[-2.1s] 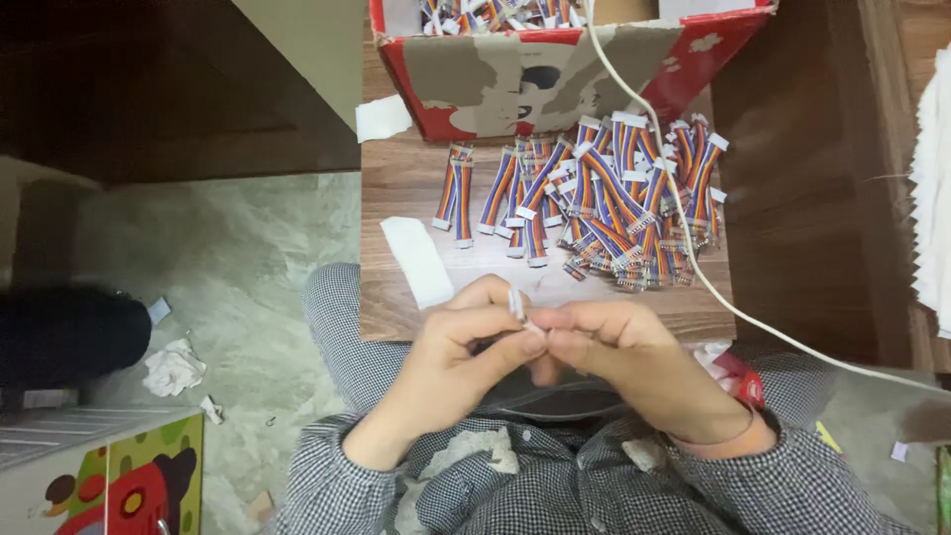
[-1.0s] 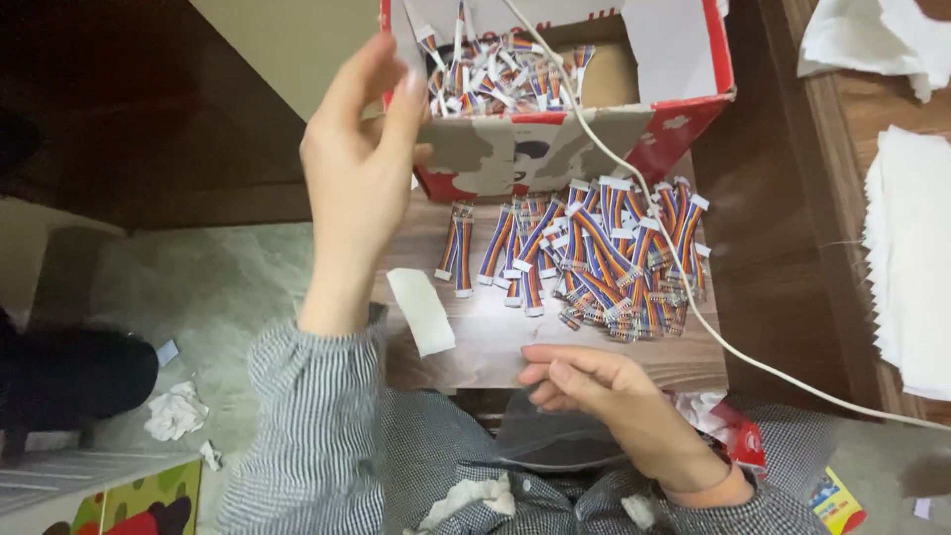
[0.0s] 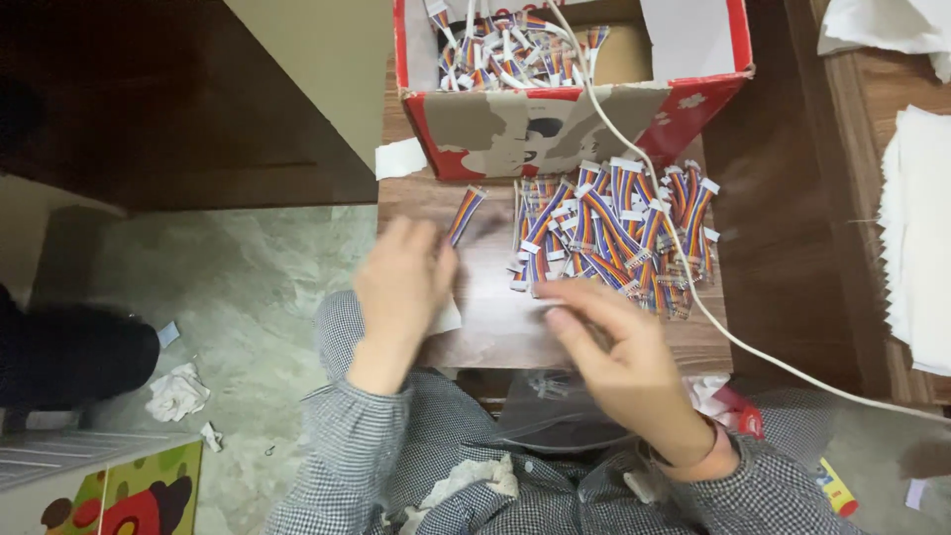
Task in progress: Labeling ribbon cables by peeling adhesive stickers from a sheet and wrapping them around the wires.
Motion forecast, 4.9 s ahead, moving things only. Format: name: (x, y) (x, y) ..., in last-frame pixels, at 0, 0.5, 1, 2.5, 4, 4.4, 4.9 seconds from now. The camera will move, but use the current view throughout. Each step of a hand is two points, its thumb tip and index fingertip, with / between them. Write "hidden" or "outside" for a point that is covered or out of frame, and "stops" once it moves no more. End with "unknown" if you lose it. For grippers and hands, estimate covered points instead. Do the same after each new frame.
rainbow ribbon cable: (522, 295) (551, 342) (529, 356) (534, 323) (534, 321) (532, 315) (541, 327)
left hand: (444, 246)/(431, 238) (508, 316)/(529, 293) (537, 377)/(542, 354) (419, 304)/(422, 307) (424, 312)/(424, 311) (468, 390)/(473, 372) (518, 379)/(467, 277)
right hand: (553, 322)/(536, 289) (557, 328)/(518, 336) (543, 370)/(526, 398) (538, 327)/(529, 322) (542, 325)/(533, 320) (543, 325)/(530, 314) (557, 332)/(530, 338)

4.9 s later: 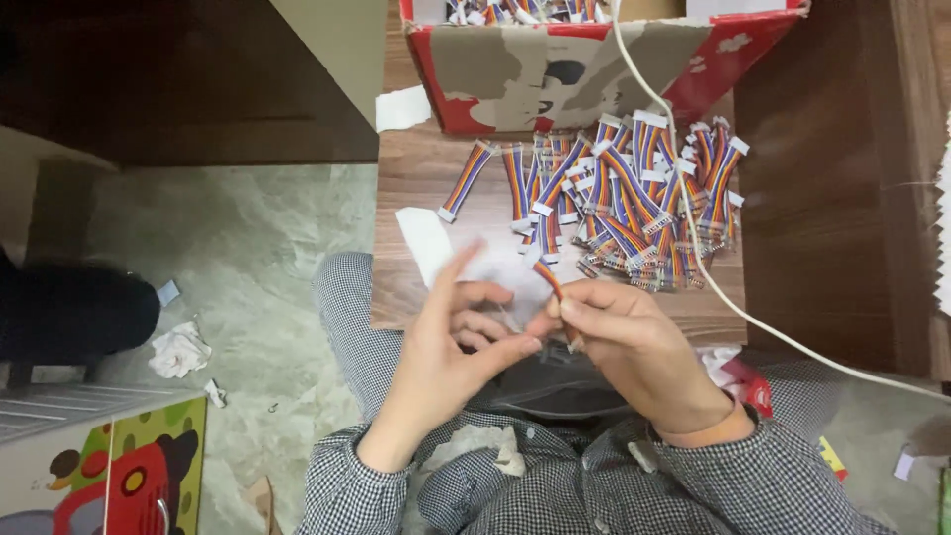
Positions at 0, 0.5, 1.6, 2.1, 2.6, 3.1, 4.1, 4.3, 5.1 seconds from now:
rainbow ribbon cable: (560, 299) (554, 296) (553, 333) (564, 352) (549, 349) (560, 343) (565, 303) (557, 276) hidden
rainbow ribbon cable: (467, 180) (467, 180) (467, 180) (467, 180) (467, 180) (467, 180) (467, 180) (467, 180) (504, 245)
white adhesive label: (520, 308) (541, 305) (545, 315) (561, 352) (538, 352) (558, 343) (565, 303) (556, 273) hidden
left hand: (530, 354)/(477, 243) (556, 302)/(548, 311) (542, 342)/(540, 351) (549, 369)/(545, 360) (542, 365)/(548, 342) (555, 360)/(560, 342) (575, 334)/(603, 277) (577, 299)/(561, 293) (446, 212)/(434, 200)
right hand: (574, 305)/(544, 310) (566, 305)/(553, 282) (575, 355)/(576, 343) (590, 360)/(570, 342) (580, 366)/(568, 347) (581, 356)/(572, 336) (599, 314)/(557, 345) (582, 316)/(539, 339) (572, 322)/(557, 278)

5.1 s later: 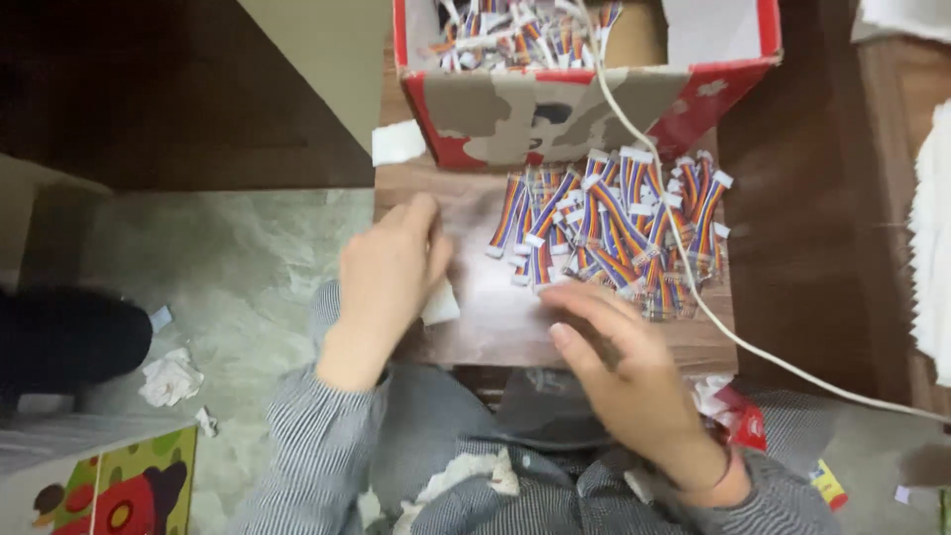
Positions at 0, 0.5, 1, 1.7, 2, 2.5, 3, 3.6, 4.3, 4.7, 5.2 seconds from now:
rainbow ribbon cable: (502, 274) (521, 316) (516, 338) (539, 308) (539, 309) (536, 310) (538, 311) (541, 309) (552, 305) (525, 322) (509, 328)
white adhesive label: hidden hidden hidden hidden hidden hidden hidden (457, 317) (513, 340) (518, 333) (511, 327)
left hand: (438, 236)/(426, 225) (516, 287)/(528, 259) (485, 348)/(493, 331) (414, 294)/(415, 292) (414, 293)/(415, 293) (427, 300)/(433, 306) (421, 285)/(420, 289) (452, 339)/(457, 336) (503, 353)/(511, 347) (526, 336)/(517, 350) (499, 286)/(513, 296)
right hand: (558, 341)/(544, 299) (526, 343)/(494, 364) (535, 356)/(520, 373) (545, 315)/(532, 316) (545, 316)/(534, 316) (541, 316)/(529, 316) (543, 316)/(528, 317) (546, 315)/(534, 315) (560, 323)/(539, 318) (541, 348)/(521, 325) (535, 361)/(528, 340)

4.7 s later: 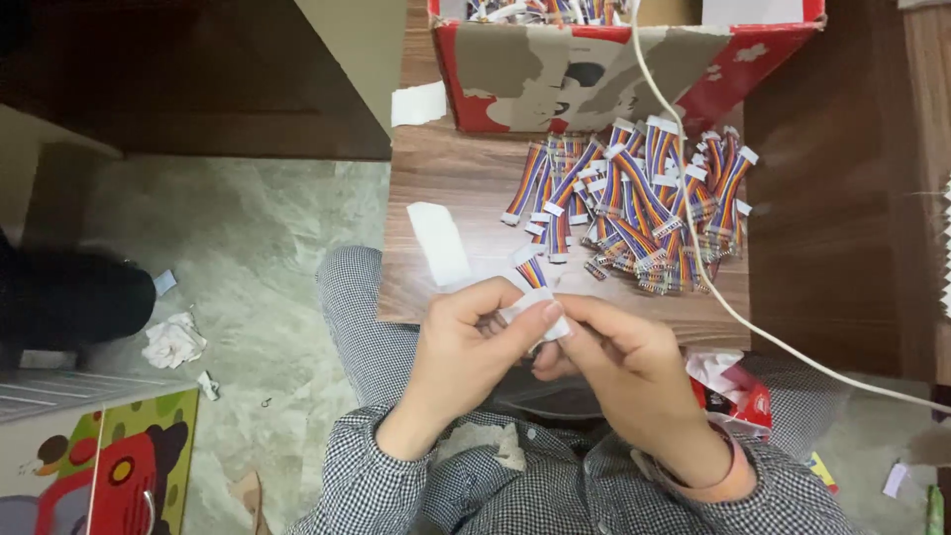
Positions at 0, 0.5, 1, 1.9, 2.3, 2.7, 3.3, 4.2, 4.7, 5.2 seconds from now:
rainbow ribbon cable: (547, 303) (528, 309) (548, 347) (546, 365) (546, 359) (539, 326) hidden hidden hidden hidden
rainbow ribbon cable: (525, 183) (525, 183) (525, 183) (525, 183) (525, 183) (525, 183) (525, 183) (532, 303) (511, 344) (542, 298)
white adhesive label: (536, 315) (528, 309) (550, 332) (543, 365) (546, 359) hidden hidden hidden hidden hidden
left hand: (546, 318)/(536, 332) (517, 266)/(530, 277) (543, 359)/(509, 368) (542, 373)/(535, 362) (542, 363)/(513, 374) (554, 336)/(542, 333) outside (529, 253)/(534, 234) (515, 351)/(525, 349) (421, 271)/(423, 265)
right hand: (559, 331)/(538, 307) (553, 344)/(547, 323) (566, 366)/(577, 359) (573, 378)/(559, 361) (561, 357)/(548, 348) (556, 365)/(545, 374) (561, 343)/(542, 321) (552, 310)/(509, 323) (528, 364)/(508, 368) (547, 301)/(535, 301)

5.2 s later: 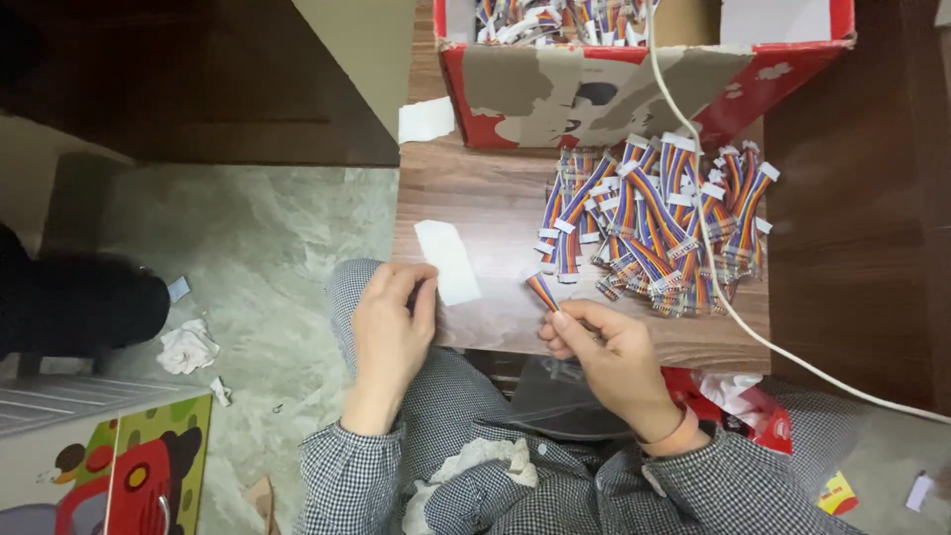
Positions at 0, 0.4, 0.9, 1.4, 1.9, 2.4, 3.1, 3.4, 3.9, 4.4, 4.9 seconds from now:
rainbow ribbon cable: (554, 309) (551, 308) (553, 308) (559, 312) (561, 302) (601, 297) (565, 317) (568, 327) (599, 365) (578, 379) (589, 382)
white adhesive label: hidden hidden hidden hidden (509, 349) (540, 343) (548, 320) (561, 324) (586, 357) (564, 375) (576, 378)
left hand: (433, 283)/(435, 277) (441, 275)/(438, 278) (425, 275)/(426, 276) (449, 285)/(440, 273) (495, 383)/(495, 372) (527, 356)/(536, 343) (563, 332)/(545, 343) (517, 294)/(532, 324) (579, 385)/(573, 370) (560, 391)/(563, 374) (569, 387)/(566, 374)
right hand: (559, 314)/(547, 313) (557, 314)/(544, 316) (559, 313)/(544, 313) (554, 319)/(540, 322) (566, 317)/(550, 312) (609, 312)/(581, 317) (580, 343)/(565, 325) (589, 356)/(590, 341) (601, 388)/(588, 318) (594, 396)/(590, 377) (602, 384)/(586, 369)

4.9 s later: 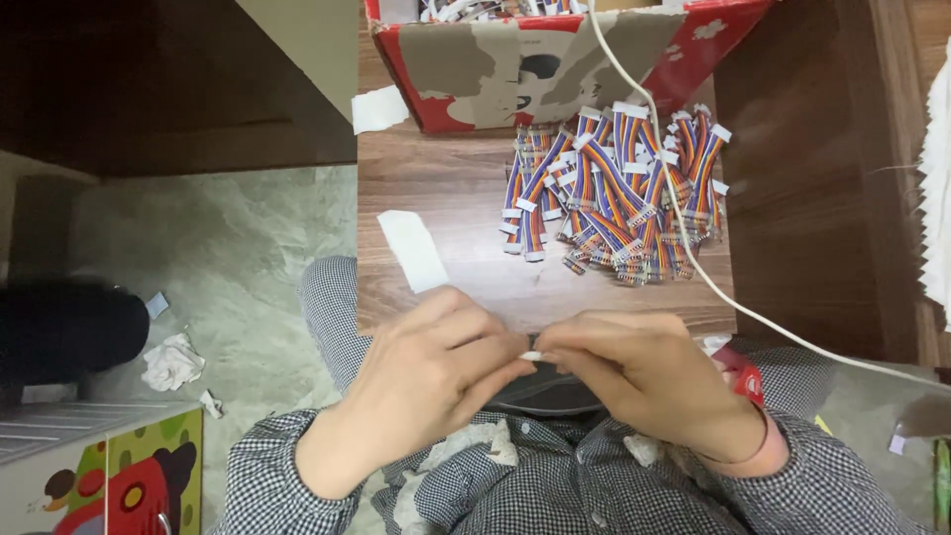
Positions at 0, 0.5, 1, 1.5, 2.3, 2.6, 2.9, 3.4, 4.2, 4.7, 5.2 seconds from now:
rainbow ribbon cable: (532, 357) (531, 342) (554, 289) outside outside hidden hidden hidden hidden hidden hidden
rainbow ribbon cable: (514, 184) (514, 184) (514, 184) (514, 184) (517, 266) (517, 298) (511, 334) (528, 278) stops
white adhesive label: (532, 357) (531, 342) (550, 284) hidden hidden hidden hidden hidden hidden hidden hidden
left hand: (523, 366)/(520, 353) (535, 353)/(529, 369) (558, 307)/(591, 282) outside (506, 232)/(521, 203) (508, 251)/(519, 224) (506, 339)/(515, 333) (401, 283)/(399, 271) (405, 271)/(407, 271) (412, 276)/(416, 278) (429, 279)/(432, 284)
right hand: (559, 360)/(543, 347) (550, 352)/(514, 331) (570, 318)/(556, 354) (576, 323)/(528, 308) (553, 288)/(552, 214) (517, 336)/(482, 357) (527, 336)/(499, 388) (532, 282)/(518, 296) stops

